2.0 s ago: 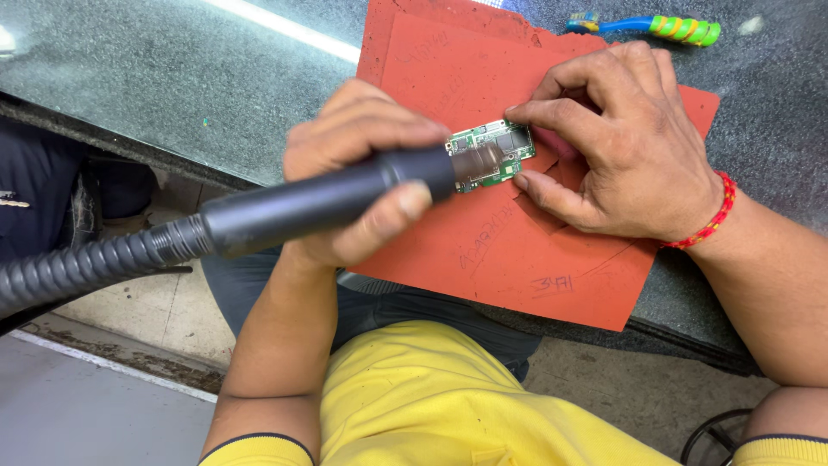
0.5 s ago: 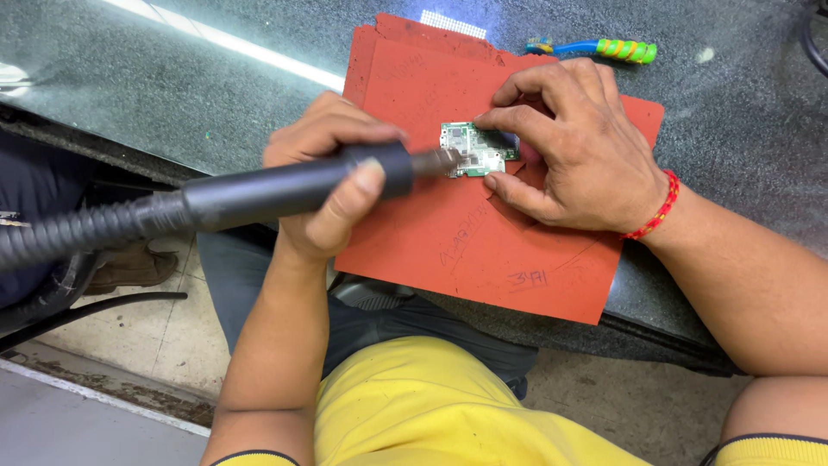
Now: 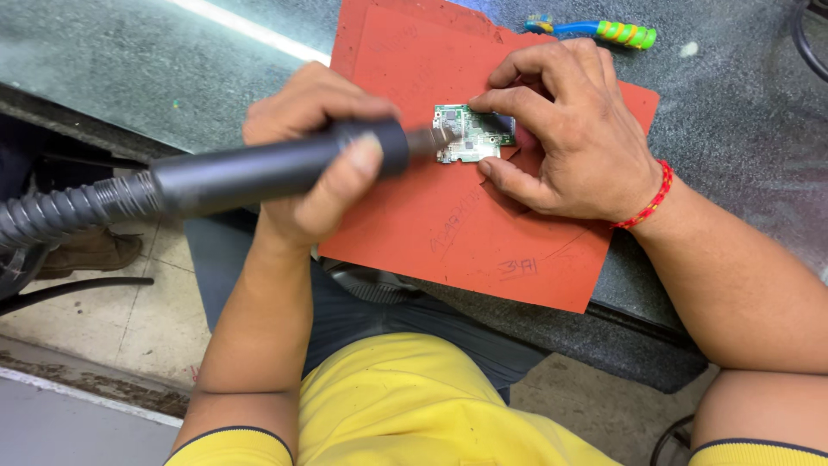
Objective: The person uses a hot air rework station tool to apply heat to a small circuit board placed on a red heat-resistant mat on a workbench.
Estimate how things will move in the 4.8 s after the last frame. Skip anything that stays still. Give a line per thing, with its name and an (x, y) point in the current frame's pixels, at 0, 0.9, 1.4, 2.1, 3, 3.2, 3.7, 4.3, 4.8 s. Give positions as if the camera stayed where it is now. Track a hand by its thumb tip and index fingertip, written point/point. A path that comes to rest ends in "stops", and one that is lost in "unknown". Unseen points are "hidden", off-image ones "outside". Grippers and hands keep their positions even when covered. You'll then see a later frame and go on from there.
black hot air gun with ribbed hose: (287, 168) (278, 188) (239, 172) (279, 198) (289, 179) (282, 188) (288, 189) (281, 183) (292, 182)
small green circuit board: (472, 133) (469, 147) (461, 146) (455, 147) (444, 142) (443, 141) (445, 142) stops
left hand: (370, 151)/(376, 110) (364, 174)/(364, 129) (338, 166)/(345, 122) (360, 187)/(372, 136) (394, 191)/(378, 118) (381, 188)/(372, 114) (377, 171)/(365, 107) (373, 173)/(361, 108) (383, 181)/(371, 115)
right hand: (483, 163)/(478, 109) (483, 175)/(473, 117) (475, 176)/(468, 114) (475, 183)/(469, 118) (483, 153)/(476, 107) (483, 149)/(482, 108) (484, 150)/(484, 109) (495, 147)/(490, 107) (489, 153)/(483, 112)

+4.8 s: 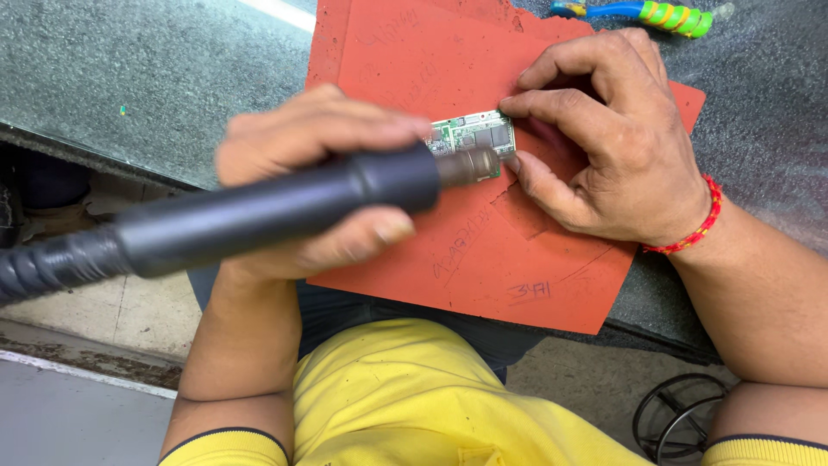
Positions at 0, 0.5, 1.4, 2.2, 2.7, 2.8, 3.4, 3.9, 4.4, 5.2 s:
black hot air gun with ribbed hose: (291, 207) (263, 189) (277, 217) (274, 203) (253, 205) (289, 239) (292, 229) (288, 227) (280, 195) (289, 191)
small green circuit board: (471, 145) (470, 139) (476, 124) (483, 148) (488, 130) (489, 134) (485, 151) (470, 143) (464, 141) (465, 152)
left hand: (405, 207)/(389, 119) (394, 188)/(372, 104) (387, 197)/(367, 123) (368, 189)/(371, 123) (369, 197)/(365, 131) (387, 220)/(380, 145) (397, 231)/(397, 148) (393, 238)/(393, 142) (404, 214)/(389, 114) (415, 208)/(392, 120)
right hand: (516, 154)/(516, 108) (518, 147)/(520, 101) (527, 137)/(534, 95) (516, 180)/(511, 118) (517, 162)/(517, 96) (515, 175)/(511, 106) (512, 187)/(503, 121) (500, 182)/(505, 116) (508, 169)/(505, 108) (512, 157)/(511, 111)

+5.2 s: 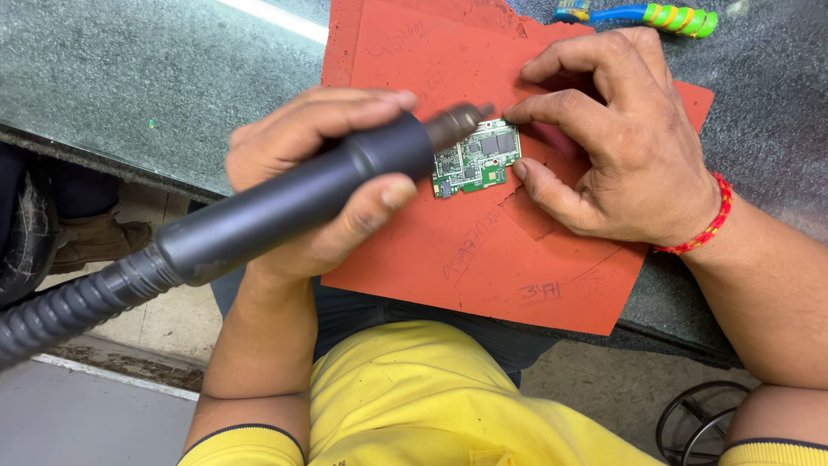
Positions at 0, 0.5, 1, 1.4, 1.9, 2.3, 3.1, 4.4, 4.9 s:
black hot air gun with ribbed hose: (307, 195) (291, 187) (296, 189) (319, 226) (308, 201) (314, 237) (306, 190) (300, 185) (329, 204)
small green circuit board: (475, 157) (473, 153) (476, 156) (475, 151) (479, 143) (475, 140) (482, 143) (491, 171) (489, 163)
left hand: (423, 210)/(401, 128) (405, 197)/(391, 115) (412, 202)/(397, 119) (418, 220)/(403, 137) (413, 218)/(406, 133) (416, 240)/(408, 152) (404, 202)/(401, 125) (385, 180)/(398, 124) (408, 194)/(419, 135)
right hand: (521, 160)/(518, 115) (522, 154)/(521, 110) (525, 158)/(522, 114) (523, 154)/(527, 114) (529, 148)/(533, 108) (527, 144)/(531, 106) (533, 161)/(528, 102) (525, 193)/(533, 139) (526, 188)/(524, 129)

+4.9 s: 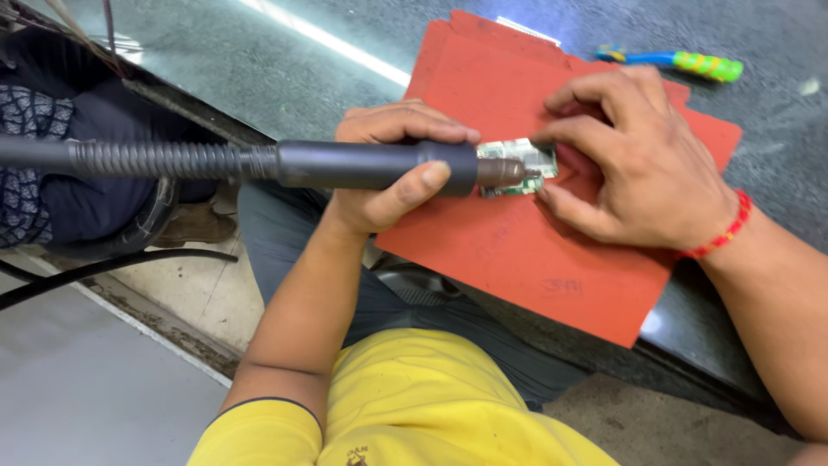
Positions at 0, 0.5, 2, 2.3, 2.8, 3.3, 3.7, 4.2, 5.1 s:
black hot air gun with ribbed hose: (384, 167) (401, 176) (369, 171) (368, 164) (362, 179) (358, 180) (362, 162) (352, 154) (360, 170)
small green circuit board: (516, 167) (526, 175) (512, 166) (509, 175) (510, 160) (512, 168) (518, 167) (533, 150) (534, 156)
left hand: (441, 164)/(457, 129) (450, 178)/(462, 142) (441, 178)/(453, 131) (440, 172)/(449, 126) (436, 180)/(443, 130) (428, 174)/(441, 131) (438, 167)/(445, 128) (426, 158)/(436, 120) (426, 156)/(437, 120)
right hand: (547, 192)/(545, 139) (555, 194)/(550, 142) (550, 178)/(551, 137) (546, 188)/(547, 142) (551, 171)/(552, 127) (549, 180)/(549, 131) (537, 191)/(544, 136) (548, 180)/(554, 116) (549, 186)/(546, 132)

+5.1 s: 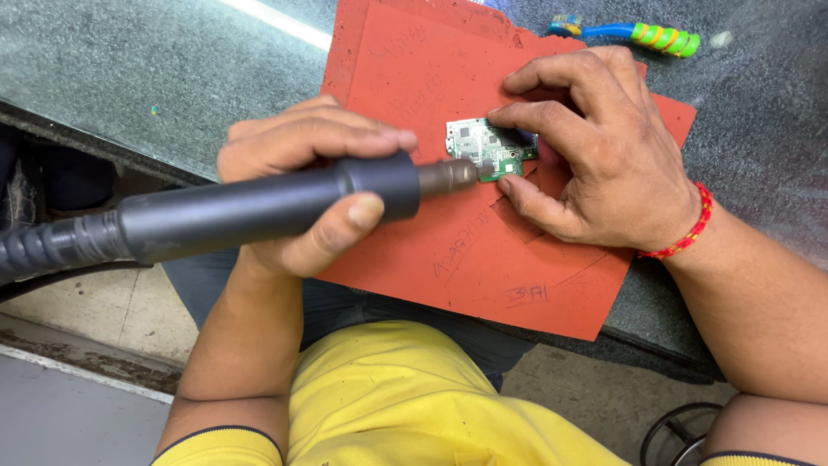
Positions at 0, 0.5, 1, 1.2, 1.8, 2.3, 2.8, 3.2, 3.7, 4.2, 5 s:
black hot air gun with ribbed hose: (282, 205) (290, 189) (295, 192) (305, 205) (300, 190) (325, 195) (328, 220) (320, 197) (322, 180) (304, 207) (293, 228)
small green circuit board: (490, 148) (495, 147) (500, 142) (499, 142) (497, 147) (500, 149) (494, 151) (483, 155) (483, 151) (478, 147) (456, 179)
left hand: (370, 183)/(376, 123) (378, 175)/(372, 117) (384, 182)/(374, 120) (389, 191)/(378, 124) (394, 204)/(384, 124) (413, 205)/(412, 134) (410, 214)/(405, 143) (401, 230)/(396, 163) (393, 204)/(380, 148) (393, 216)/(398, 152) (375, 227)/(385, 165)
right hand: (508, 180)/(503, 121) (510, 176)/(509, 116) (513, 171)/(519, 113) (514, 172)/(522, 113) (510, 177)/(518, 118) (511, 180)/(520, 122) (515, 185)/(517, 123) (508, 190)/(513, 123) (505, 183)/(518, 123) (506, 187)/(511, 121) (499, 190)/(491, 155)

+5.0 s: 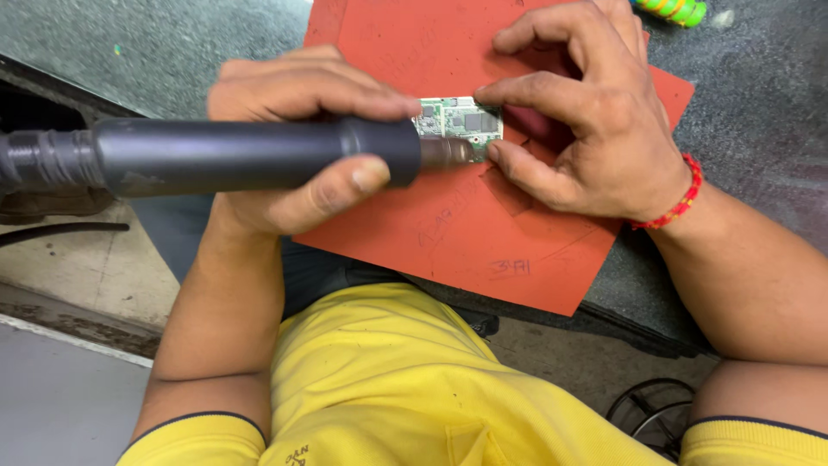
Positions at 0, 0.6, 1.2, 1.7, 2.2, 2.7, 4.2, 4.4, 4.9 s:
black hot air gun with ribbed hose: (272, 155) (251, 125) (260, 150) (219, 172) (209, 139) (271, 139) (286, 179) (284, 177) (297, 167)
small green circuit board: (457, 128) (452, 118) (452, 146) (457, 126) (460, 123) (467, 130) stops
left hand: (373, 160)/(385, 94) (356, 130)/(376, 73) (383, 153)/(376, 87) (349, 159)/(342, 90) (341, 146)/(339, 73) (395, 172)/(366, 75) (398, 200)/(371, 96) (386, 207)/(362, 100) (383, 206)/(361, 109)
right hand: (502, 145)/(499, 101) (499, 147)/(505, 100) (495, 152)/(501, 100) (503, 142)/(513, 89) (508, 138)/(517, 85) (513, 143)/(519, 90) (510, 141)/(512, 88) (510, 141)/(513, 92) (511, 141)/(507, 90)

